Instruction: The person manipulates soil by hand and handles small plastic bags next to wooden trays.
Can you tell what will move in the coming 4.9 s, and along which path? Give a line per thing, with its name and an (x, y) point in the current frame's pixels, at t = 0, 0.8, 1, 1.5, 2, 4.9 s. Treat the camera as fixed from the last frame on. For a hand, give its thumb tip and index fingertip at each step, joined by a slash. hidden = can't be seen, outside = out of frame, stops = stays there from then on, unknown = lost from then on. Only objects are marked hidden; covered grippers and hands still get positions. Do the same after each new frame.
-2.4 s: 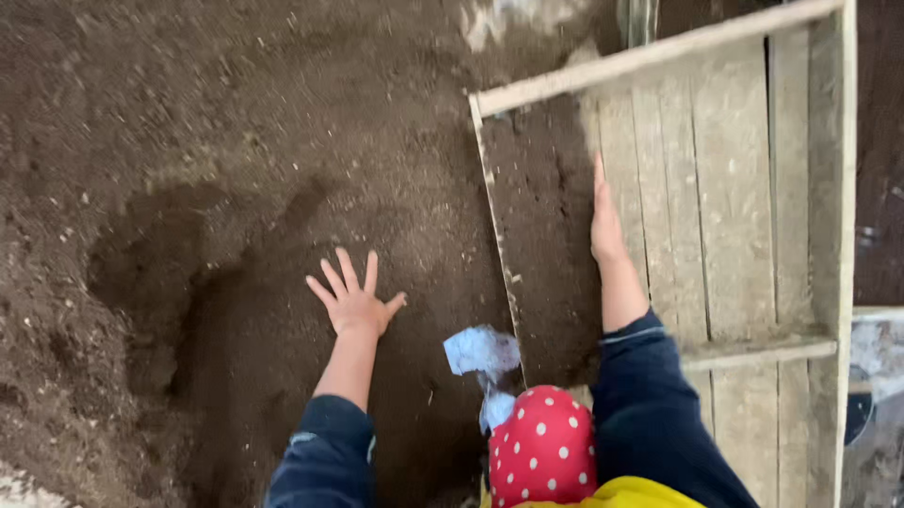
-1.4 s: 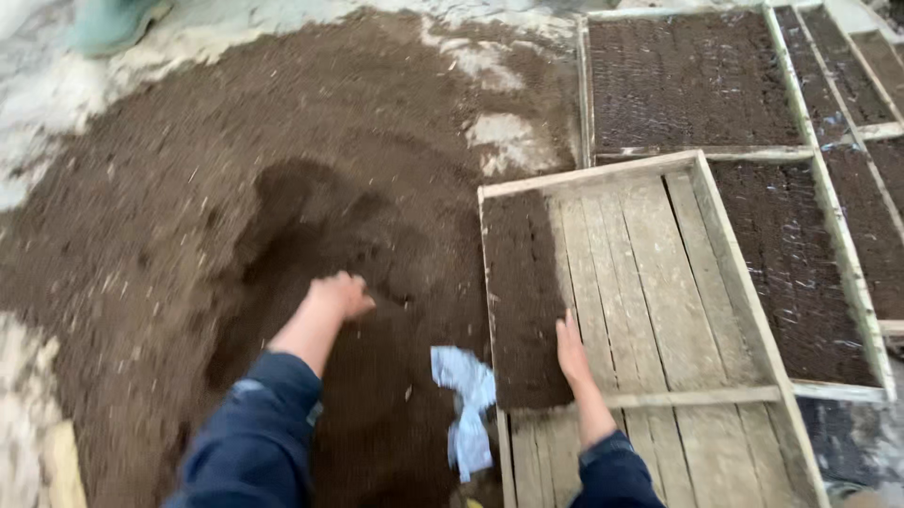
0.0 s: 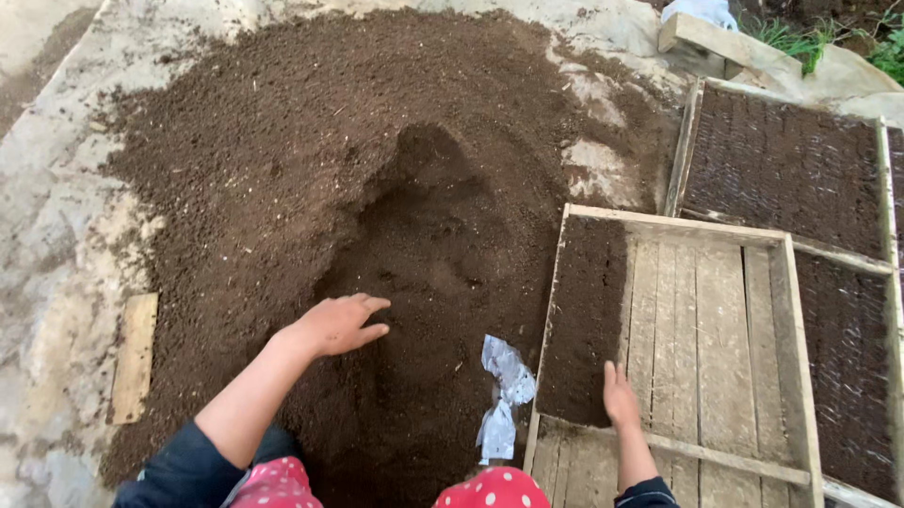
small stack of folded plastic bags: (497, 356) (497, 356) (497, 356) (497, 356) (497, 356) (429, 355)
left hand: (387, 331)/(389, 303) (397, 333)/(395, 311) (409, 337)/(407, 315) (391, 334)/(389, 313) (394, 320)/(400, 297) outside
right hand: (609, 367)/(620, 369) (604, 373)/(607, 403) (600, 373)/(607, 403) (505, 351)/(503, 333) (457, 371)/(464, 351) (431, 321)/(430, 332)

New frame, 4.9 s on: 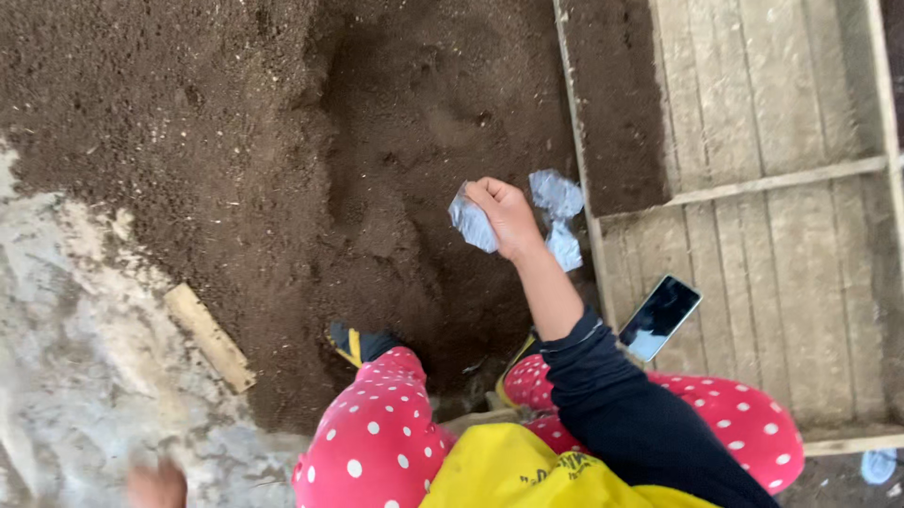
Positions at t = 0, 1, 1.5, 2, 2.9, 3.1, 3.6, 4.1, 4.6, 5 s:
small clear plastic bag: hidden (433, 159) (436, 193) (449, 178) (428, 200) (425, 193) (413, 193) (420, 188) (420, 193) (425, 222)
small stack of folded plastic bags: (473, 219) (515, 191) stops
left hand: (138, 457)/(122, 439) (433, 159)/(403, 115) (431, 199)/(432, 190) (438, 166)/(434, 169) (419, 180)/(422, 172) (417, 177)/(416, 180) (414, 184)/(407, 176) (378, 184)/(393, 174) (400, 174)/(413, 159) (416, 215)/(410, 223)
right hand: (465, 188)/(469, 200) (445, 167)/(443, 166) (436, 199)/(438, 196) (437, 179)/(433, 171) (431, 192)/(429, 186) (453, 170)/(442, 174) (414, 187)/(423, 182) (428, 184)/(440, 178) (420, 185)/(409, 172) (423, 190)/(413, 194)

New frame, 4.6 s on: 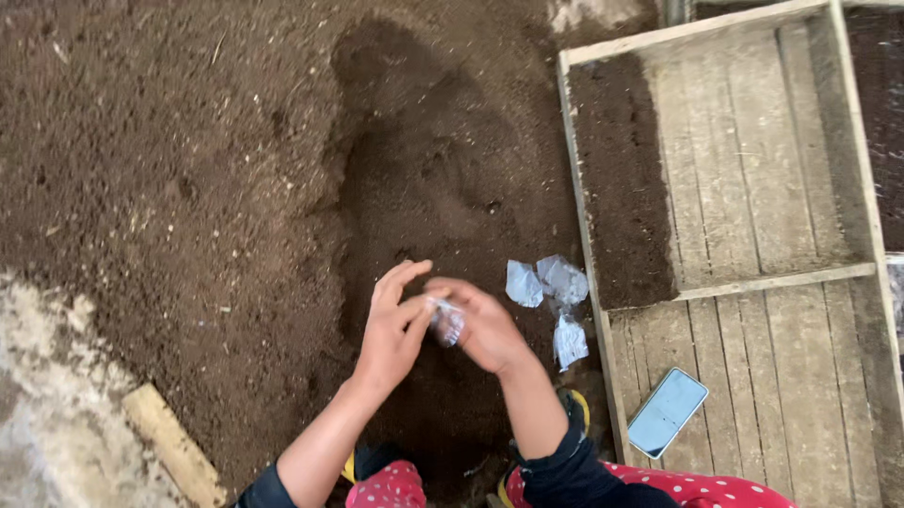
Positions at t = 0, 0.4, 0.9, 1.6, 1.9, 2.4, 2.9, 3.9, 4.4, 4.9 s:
small clear plastic bag: (446, 320) (448, 351) (421, 314) (391, 274) (395, 267) (402, 256) (418, 268) (405, 259) (421, 258) (695, 266)
left hand: (428, 305)/(445, 292) (441, 342)/(434, 351) (408, 288)/(401, 283) (410, 301)/(408, 294) (412, 301)/(410, 284) (406, 298)/(405, 292) (415, 301)/(414, 294) (400, 270)/(404, 248) (409, 253)/(425, 252) (452, 253)/(464, 241)
right hand: (443, 304)/(430, 288) (446, 311)/(435, 314) (450, 240)/(447, 244) (443, 148)/(406, 156) (375, 180)/(373, 158) (460, 241)/(430, 250) (470, 291)/(475, 264) (408, 268)/(403, 241) (424, 294)/(423, 264) (697, 278)/(687, 254)

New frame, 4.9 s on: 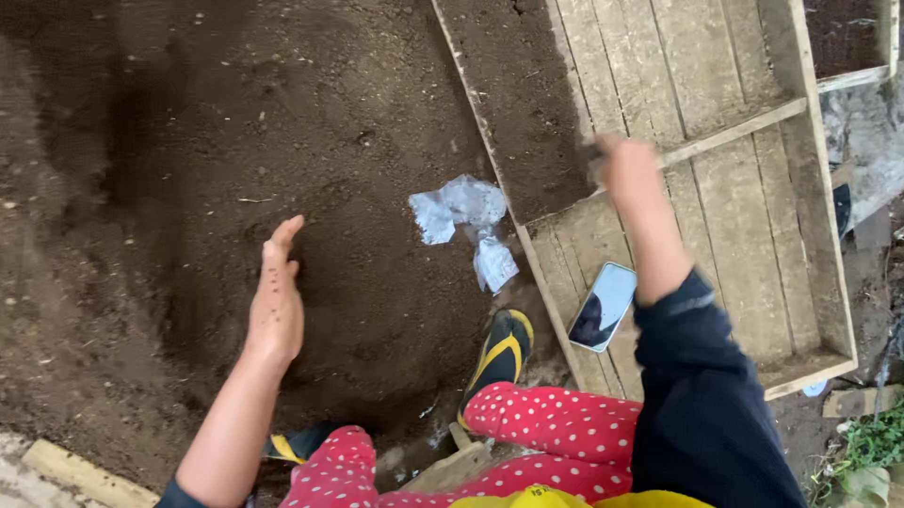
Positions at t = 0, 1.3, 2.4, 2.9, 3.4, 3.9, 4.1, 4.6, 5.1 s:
small clear plastic bag: (593, 158) (599, 177) stops
small clear plastic bag: hidden (325, 292) (248, 290) (252, 282) (292, 319) (262, 277) (249, 259) (245, 256) (242, 252)
small clear plastic bag: hidden hidden (407, 198) (435, 175) stops
small stack of folded plastic bags: (431, 217) (369, 282) (425, 227) stops
left hand: (270, 235)/(298, 209) (326, 292)/(318, 284) (243, 273)/(231, 312) (219, 296)/(222, 275) (274, 346)/(261, 355) (271, 287)/(260, 261) (269, 288)/(265, 271) (262, 290)/(258, 275) (262, 296)/(263, 274)
right hand: (604, 167)/(590, 141) (331, 277)/(329, 265) (340, 218)/(350, 193) (283, 262)/(267, 263) (310, 292)/(296, 283) (305, 211)/(292, 207) (285, 193)/(282, 185) (260, 157)/(242, 156) (184, 152)/(170, 145)

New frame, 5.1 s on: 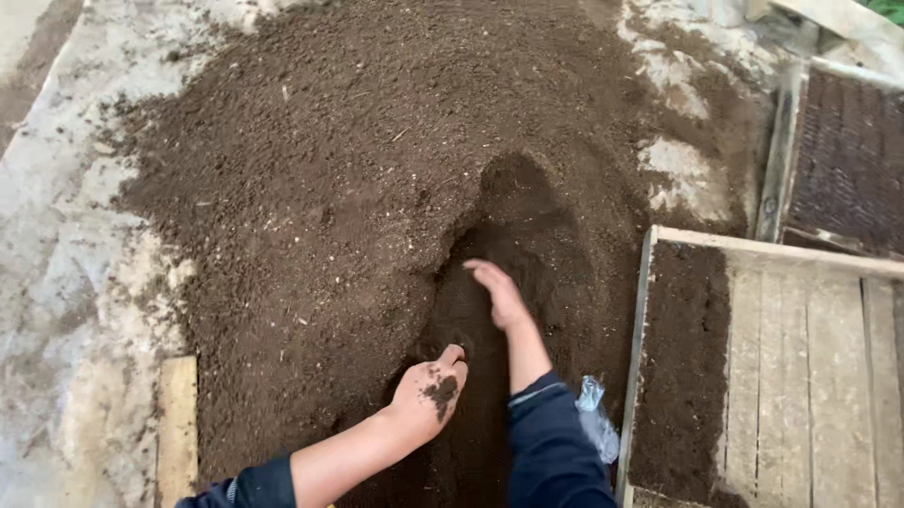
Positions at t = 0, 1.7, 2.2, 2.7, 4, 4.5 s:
small clear plastic bag: (459, 349) (457, 370) (479, 367) hidden (711, 477) (711, 477)
small clear plastic bag: (590, 391) (590, 391) (590, 391) (590, 391) (495, 404) (484, 394)
left hand: (447, 386)/(459, 372) (448, 378)/(451, 367) (464, 331)/(478, 345) (496, 357)/(502, 340) (500, 396)/(506, 390) (490, 411)/(480, 411)
right hand: (481, 274)/(471, 264) (519, 365)/(497, 356) (473, 370)/(477, 356) (668, 451)/(662, 430) (515, 396)/(526, 359) (483, 383)/(481, 376)

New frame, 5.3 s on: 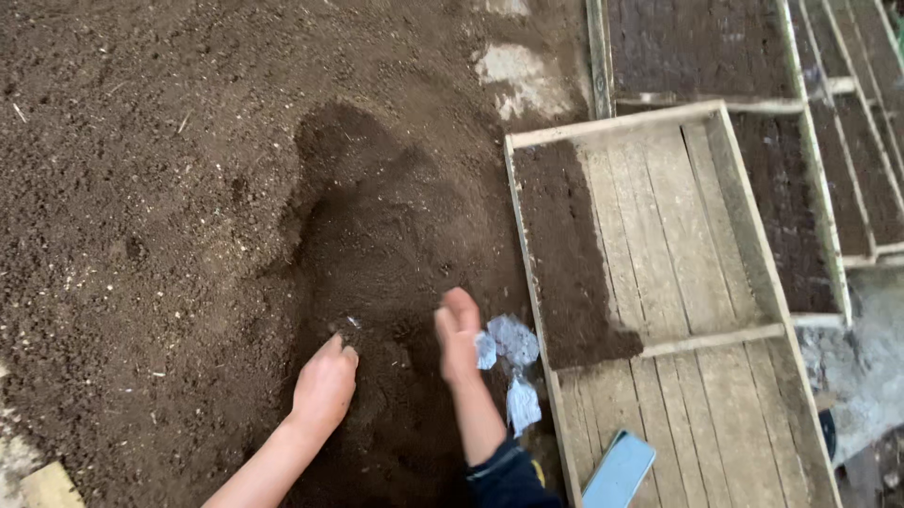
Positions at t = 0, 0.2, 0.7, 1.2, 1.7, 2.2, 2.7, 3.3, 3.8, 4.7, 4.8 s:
small clear plastic bag: (345, 329) (354, 329) (349, 338) (347, 337) (365, 328) (366, 333) (372, 336) (365, 337) (377, 326) (622, 327) (617, 331)
left hand: (344, 367)/(349, 363) (359, 352)/(359, 352) (353, 357)/(352, 359) (340, 368)/(353, 357) (370, 357)/(367, 335) (365, 368)/(367, 354) (369, 366)/(368, 358) (363, 371)/(368, 345) (353, 339)/(336, 309) (447, 338)/(444, 320) (445, 345)/(443, 329)
right hand: (433, 316)/(443, 295) (408, 307)/(402, 297) (395, 269)/(376, 268) (353, 234)/(345, 223) (392, 345)/(386, 330) (419, 346)/(407, 353) (411, 329)/(415, 311) (402, 333)/(406, 314) (370, 333)/(369, 310) (634, 328)/(628, 315) (625, 332)/(617, 321)

